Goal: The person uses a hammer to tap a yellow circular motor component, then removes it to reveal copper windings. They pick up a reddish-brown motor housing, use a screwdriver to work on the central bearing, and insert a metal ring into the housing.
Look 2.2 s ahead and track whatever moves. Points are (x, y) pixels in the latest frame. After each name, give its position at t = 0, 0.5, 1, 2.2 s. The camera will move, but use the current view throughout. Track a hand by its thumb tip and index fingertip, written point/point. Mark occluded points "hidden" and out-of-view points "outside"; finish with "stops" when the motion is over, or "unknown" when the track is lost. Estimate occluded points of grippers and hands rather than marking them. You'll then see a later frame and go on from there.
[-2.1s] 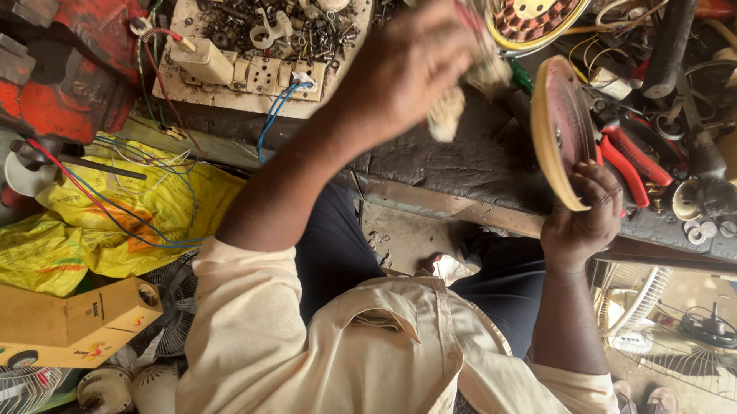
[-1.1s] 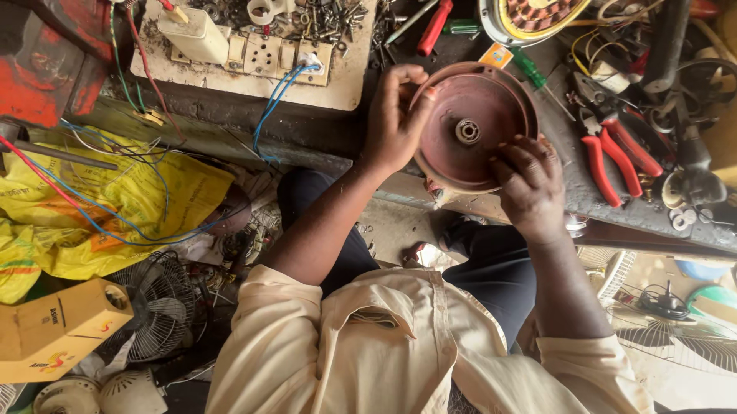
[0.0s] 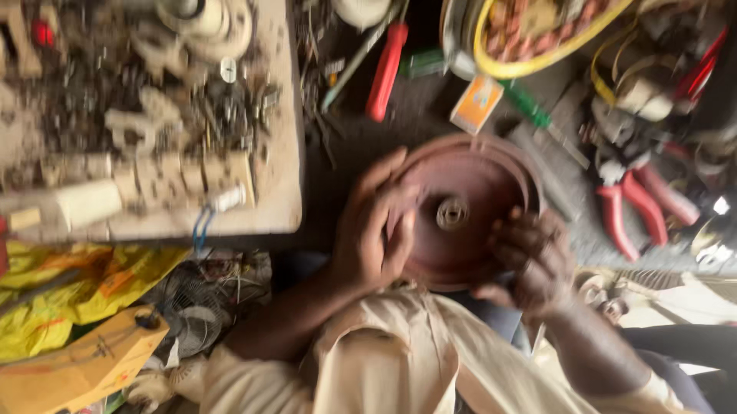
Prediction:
reddish-brown motor housing with cream exterior: (463, 212) (462, 146) (460, 159) (469, 159)
green-handled screwdriver: (536, 115) (536, 115) (493, 23) (539, 132)
left hand: (411, 209)/(409, 179) (409, 131)/(404, 110) (403, 130)/(405, 110) (407, 131)/(417, 113)
right hand: (470, 289)/(495, 240) (523, 190)/(563, 146) (508, 29)/outside (525, 124)/(599, 81)

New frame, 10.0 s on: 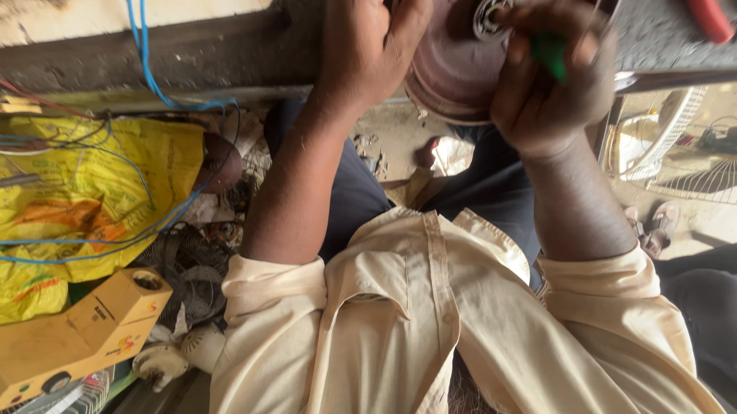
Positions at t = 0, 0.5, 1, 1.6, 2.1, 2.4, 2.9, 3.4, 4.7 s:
reddish-brown motor housing with cream exterior: (472, 46) (500, 3) (457, 5) outside outside outside outside outside outside
green-handled screwdriver: (548, 52) (612, 53) outside (630, 6) (665, 15) (688, 48) outside outside outside
left hand: outside/(415, 11) outside outside outside outside outside outside outside outside
right hand: (534, 40)/(592, 32) (600, 37)/(735, 57) outside (591, 18)/outside (602, 27)/outside (645, 52)/outside (716, 97)/outside outside outside

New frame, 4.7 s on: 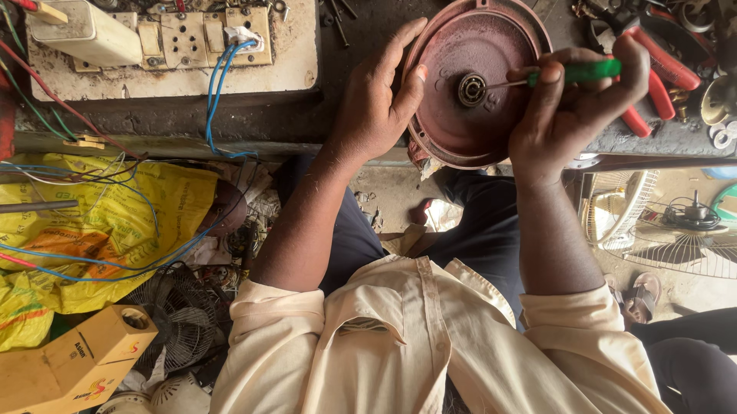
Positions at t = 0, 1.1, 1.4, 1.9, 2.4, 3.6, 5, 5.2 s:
green-handled screwdriver: (564, 74) (469, 127) (444, 142) (490, 158) (535, 112) hidden (538, 113) (540, 103)
right hand: (552, 63)/(617, 45) (433, 97)/(409, 52) (434, 147)/(410, 132) (485, 158)/(495, 166) (543, 115)/(564, 106) (426, 96)/(409, 56) (534, 116)/(561, 111) (538, 106)/(568, 91)

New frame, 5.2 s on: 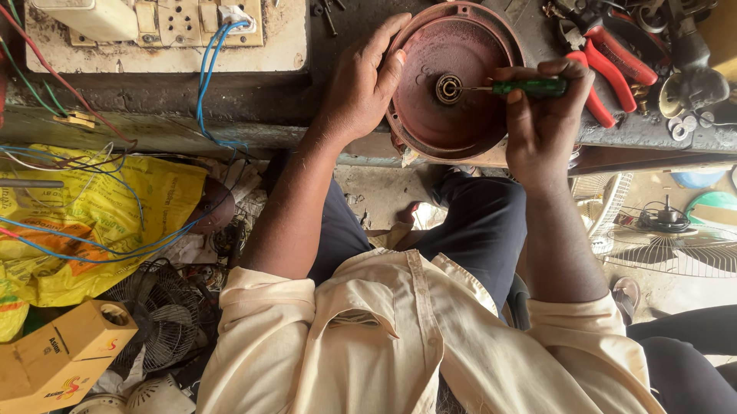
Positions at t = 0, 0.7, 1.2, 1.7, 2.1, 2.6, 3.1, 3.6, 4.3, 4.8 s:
reddish-brown motor housing with cream exterior: (455, 80) (455, 82) (453, 81) (455, 81) (456, 81) (453, 81) (440, 90) (457, 83) stops
green-handled screwdriver: (518, 87) (521, 36) (522, 34) (524, 37) (536, 41) (519, 35) (450, 20) (468, 67) (491, 124) (522, 59)
right hand: (517, 91)/(543, 76) (507, 47)/(579, 1) (508, 54)/(573, 9) (507, 51)/(576, 10) (517, 45)/(592, 16) (501, 42)/(573, 4) (439, 41)/outside (431, 141)/(414, 113) (489, 129)/(505, 123) (511, 67)/(556, 22)

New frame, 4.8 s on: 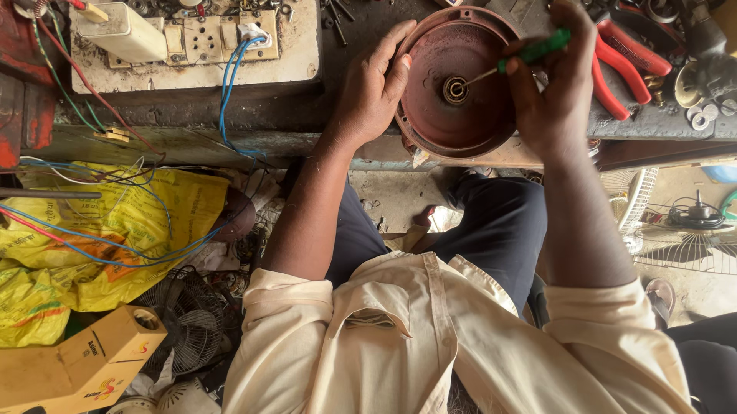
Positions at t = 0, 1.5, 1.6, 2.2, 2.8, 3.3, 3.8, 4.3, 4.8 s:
reddish-brown motor housing with cream exterior: (459, 84) (461, 87) (461, 87) (467, 86) (463, 87) (475, 68) (468, 85) (463, 87) (471, 81)
green-handled screwdriver: (525, 55) (522, 68) (501, 50) (453, 109) (521, 61) (514, 88) (508, 115) (489, 32) (449, 114)
right hand: (516, 64)/(556, 17) (517, 67)/(547, 41) (505, 44)/(523, 23) (420, 154)/(420, 128) (541, 61)/(557, 30) (410, 117)/(401, 69) (519, 129)/(535, 102) (505, 23)/(507, 18) (414, 161)/(408, 126)

